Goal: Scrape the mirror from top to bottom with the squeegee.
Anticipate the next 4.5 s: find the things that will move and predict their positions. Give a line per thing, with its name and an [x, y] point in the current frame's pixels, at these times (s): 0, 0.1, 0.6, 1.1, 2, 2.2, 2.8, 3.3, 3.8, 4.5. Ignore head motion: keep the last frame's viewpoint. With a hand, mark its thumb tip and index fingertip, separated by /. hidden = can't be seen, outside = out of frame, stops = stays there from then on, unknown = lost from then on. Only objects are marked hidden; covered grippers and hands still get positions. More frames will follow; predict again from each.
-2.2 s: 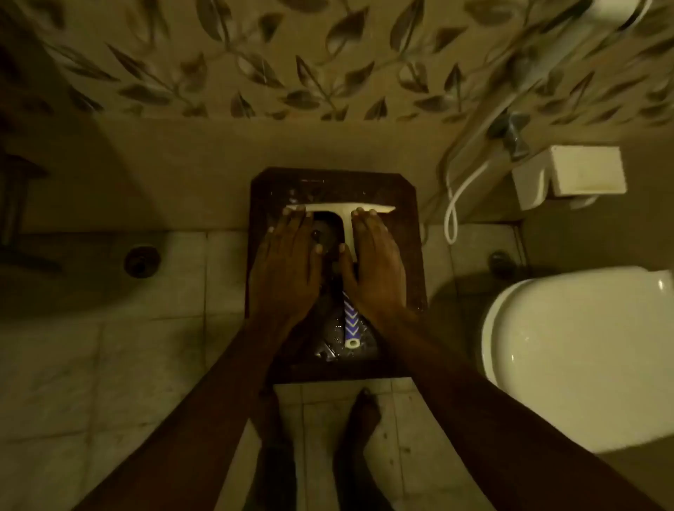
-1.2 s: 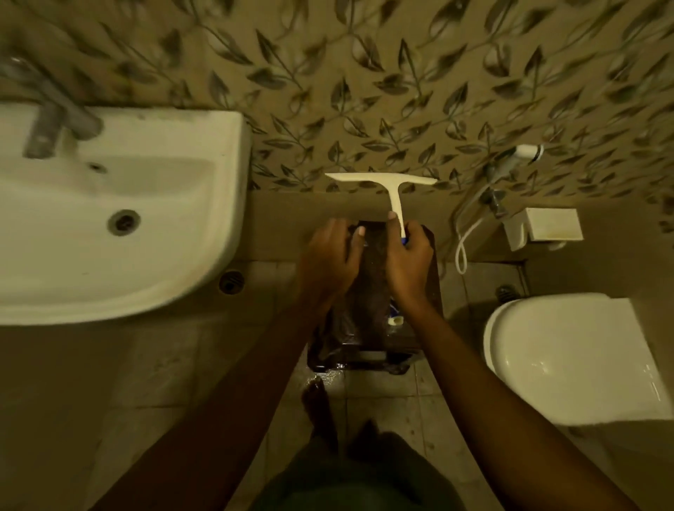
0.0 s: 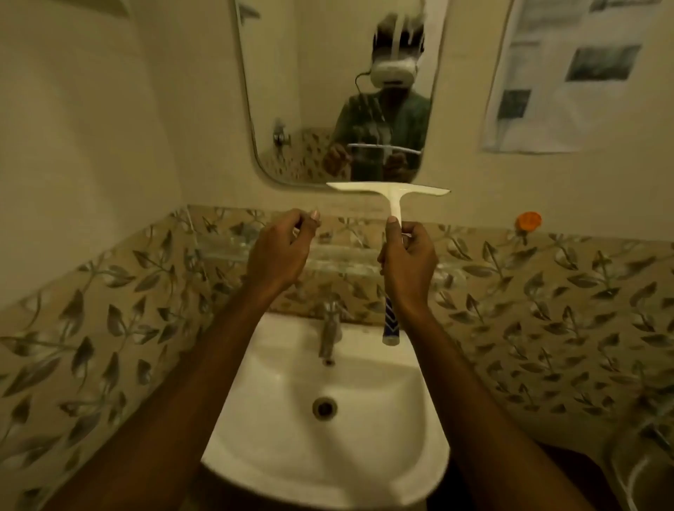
white squeegee with blue patterned handle: [395, 204] [390, 173] [406, 16] outside outside outside outside outside outside [438, 45]
left hand: [311, 211]/[314, 229] [304, 173]/[307, 191] [282, 61]/[270, 57] outside outside/[235, 13] outside/[235, 12] outside/[239, 11] outside/[240, 22] [231, 15]/[243, 54] [235, 37]/[245, 73]
right hand: [394, 218]/[387, 233] [389, 188]/[382, 202] [404, 32]/[401, 41] outside outside outside outside/[444, 3] outside/[452, 7] outside/[452, 10] [437, 52]/[427, 85]

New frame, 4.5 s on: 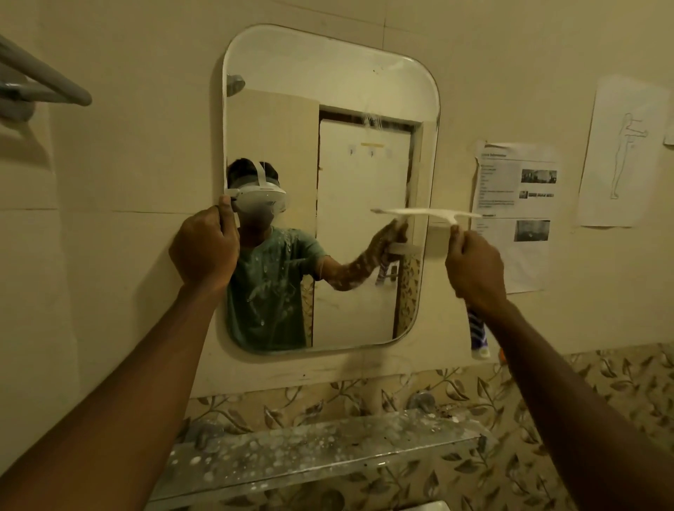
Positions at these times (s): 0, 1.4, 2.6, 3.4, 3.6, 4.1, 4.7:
white squeegee with blue patterned handle: [452, 220] [435, 315] [430, 346] [441, 78] [435, 89] [434, 147] [427, 187]
left hand: [223, 198]/[222, 230] [222, 227]/[222, 257] [225, 227]/[224, 258] [221, 116]/[216, 147] [223, 118]/[219, 154] [225, 120]/[222, 164] [223, 125]/[223, 169]
right hand: [452, 226]/[446, 252] [439, 325]/[436, 347] [435, 354]/[432, 375] [443, 73]/[432, 98] [432, 89]/[420, 117] [435, 148]/[422, 175] [425, 196]/[415, 212]

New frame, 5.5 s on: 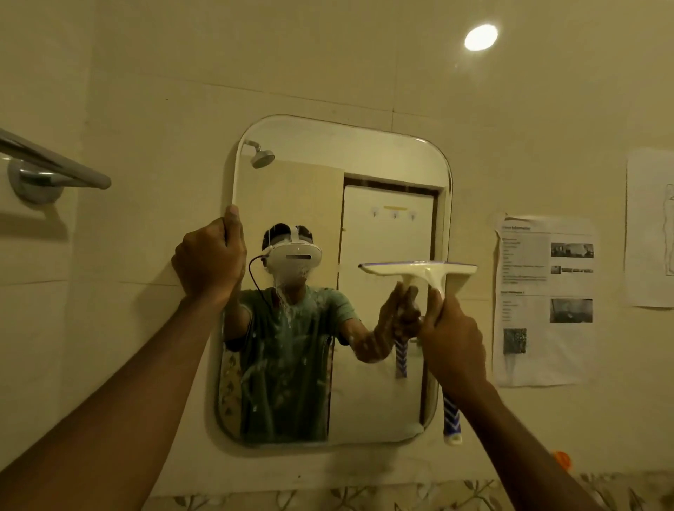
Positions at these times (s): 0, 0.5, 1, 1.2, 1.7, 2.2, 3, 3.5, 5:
white squeegee with blue patterned handle: [435, 280] [433, 241] [436, 279] [433, 269] [423, 379] [423, 399] [426, 444] [428, 427] [404, 154]
left hand: [231, 208]/[232, 246] [231, 212]/[231, 248] [228, 226]/[227, 256] [227, 235]/[226, 266] [223, 269]/[223, 297] [221, 275]/[221, 302] [218, 305]/[216, 335] [218, 306]/[216, 336] [235, 187]/[232, 218]
right hand: [432, 292]/[427, 313] [432, 248]/[421, 271] [434, 286]/[425, 313] [433, 275]/[423, 302] [423, 391]/[416, 399] [424, 414]/[418, 416] [428, 457]/[419, 478] [431, 442]/[420, 457] [404, 145]/[391, 181]

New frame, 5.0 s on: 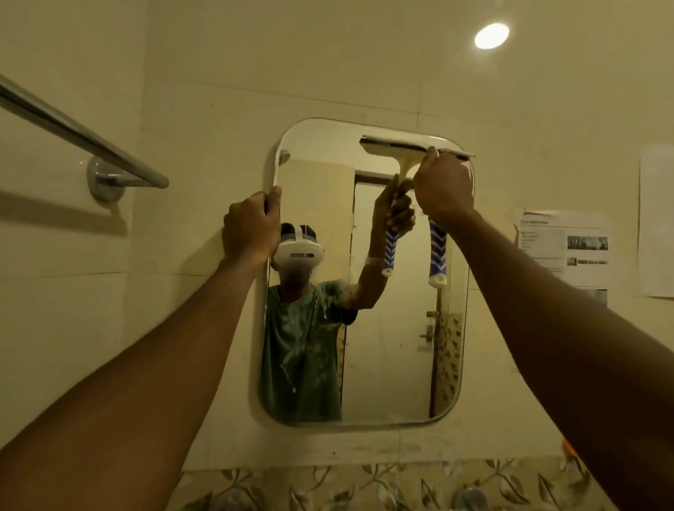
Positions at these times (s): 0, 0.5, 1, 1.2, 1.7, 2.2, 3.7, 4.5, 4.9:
white squeegee with blue patterned handle: [433, 154] [419, 239] [415, 214] [411, 292] [412, 248] [403, 333] [407, 437] [401, 374] [384, 179]
left hand: [276, 186]/[271, 215] [277, 185]/[268, 219] [277, 188]/[268, 222] [276, 189]/[268, 221] [275, 203]/[265, 231] [273, 258]/[259, 286] [268, 277]/[258, 304] [270, 263]/[260, 300] [265, 177]/[269, 207]
right hand: [432, 146]/[420, 180] [418, 241]/[408, 271] [414, 218]/[404, 244] [410, 297]/[401, 324] [410, 252]/[400, 278] [402, 339]/[390, 365] [408, 449]/[398, 464] [403, 380]/[392, 414] [386, 174]/[374, 205]

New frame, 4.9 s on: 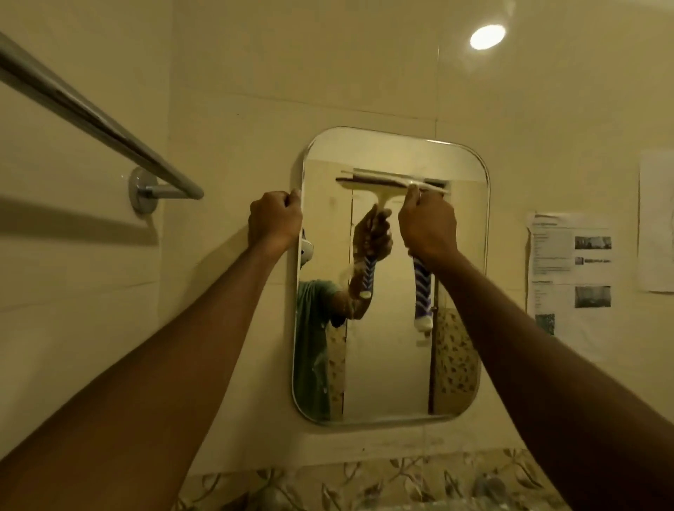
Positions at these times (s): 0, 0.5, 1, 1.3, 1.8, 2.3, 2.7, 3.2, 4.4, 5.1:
white squeegee with blue patterned handle: [412, 188] [389, 241] [395, 179] [378, 218] [371, 301] [365, 386] [372, 334] [381, 400] [356, 419] [322, 439]
left hand: [294, 186]/[297, 215] [288, 191]/[294, 218] [275, 182]/[297, 212] [271, 175]/[302, 216] [291, 210]/[299, 227] [296, 225]/[298, 241] [295, 257]/[294, 275] [291, 276]/[293, 297] [279, 311]/[288, 338] [292, 335]/[290, 369]
right hand: [414, 183]/[402, 212] [381, 246]/[378, 268] [393, 169]/[383, 199] [369, 217]/[365, 237] [369, 307]/[361, 328] [357, 401]/[356, 417] [370, 342]/[361, 358] [380, 410]/[376, 431] [351, 433]/[354, 453] [327, 460]/[338, 467]

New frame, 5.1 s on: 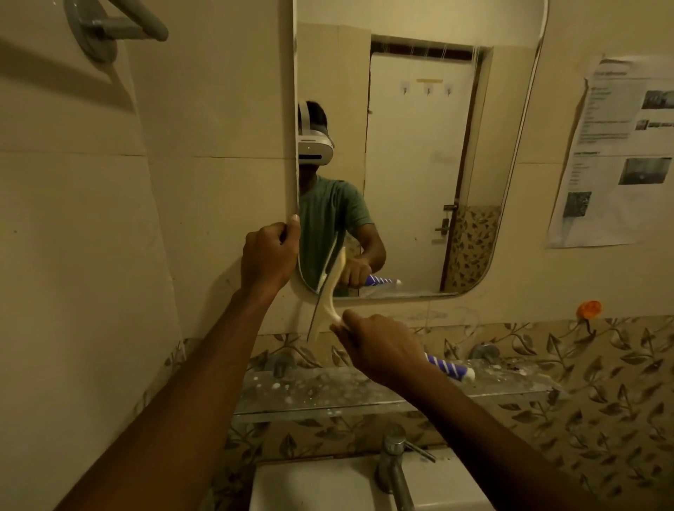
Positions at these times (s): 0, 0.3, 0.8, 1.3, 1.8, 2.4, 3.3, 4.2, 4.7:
white squeegee with blue patterned handle: [329, 309] [334, 301] [449, 300] [350, 291] [421, 272] [325, 224] [335, 168] [350, 111] [421, 106]
left hand: [295, 214]/[295, 248] [293, 221]/[300, 245] [299, 229]/[295, 239] [276, 223]/[300, 244] [282, 230]/[301, 250] [279, 185]/[299, 201] [274, 95]/[300, 121] [282, 32]/[306, 55] [281, 31]/[305, 50]
right hand: [333, 325]/[344, 331] [339, 307]/[365, 330] [456, 302]/[477, 318] [358, 283]/[379, 305] [433, 264]/[447, 282] [333, 217]/[343, 219] [341, 147]/[361, 176] [359, 86]/[378, 119] [432, 100]/[435, 111]

